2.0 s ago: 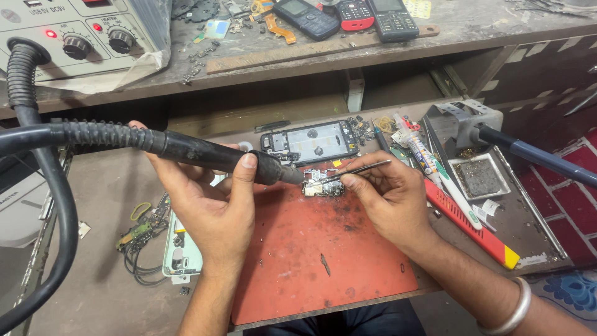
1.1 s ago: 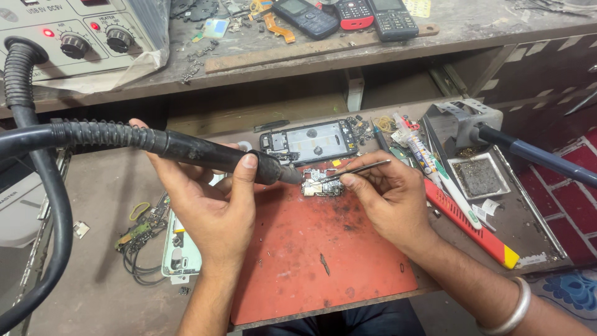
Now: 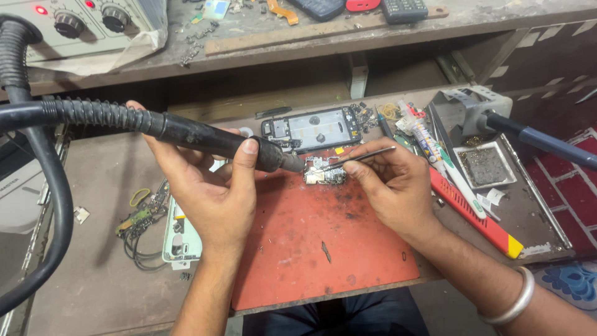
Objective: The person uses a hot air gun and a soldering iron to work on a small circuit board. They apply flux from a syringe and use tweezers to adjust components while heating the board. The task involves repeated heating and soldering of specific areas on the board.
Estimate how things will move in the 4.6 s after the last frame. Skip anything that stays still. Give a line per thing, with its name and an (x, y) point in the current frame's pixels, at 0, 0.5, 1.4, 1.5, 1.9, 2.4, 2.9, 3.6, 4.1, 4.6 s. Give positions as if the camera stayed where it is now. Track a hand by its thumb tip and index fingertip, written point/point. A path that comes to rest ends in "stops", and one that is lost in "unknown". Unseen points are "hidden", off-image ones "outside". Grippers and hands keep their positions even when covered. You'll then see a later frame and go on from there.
left hand: (249, 145)/(132, 108) (249, 145)/(131, 113) (251, 144)/(139, 111) (248, 143)/(136, 110) (244, 139)/(129, 114) (246, 142)/(130, 109) (247, 144)/(134, 108) (241, 145)/(143, 121) stops

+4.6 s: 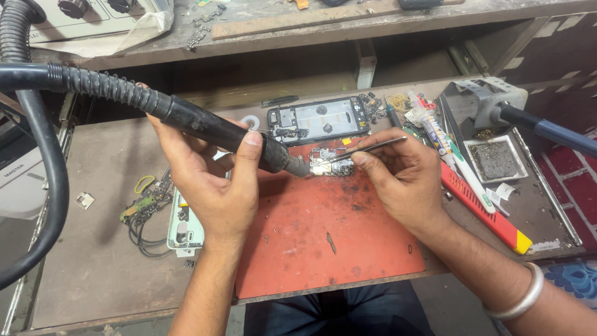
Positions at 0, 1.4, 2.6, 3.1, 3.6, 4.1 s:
black hot air gun: (216, 130) (228, 132) (216, 131) (219, 129) stops
left hand: (251, 135)/(151, 103) (264, 137)/(159, 100) (252, 138)/(147, 102) (255, 133)/(147, 95) (261, 136)/(151, 97) (259, 130)/(147, 94)

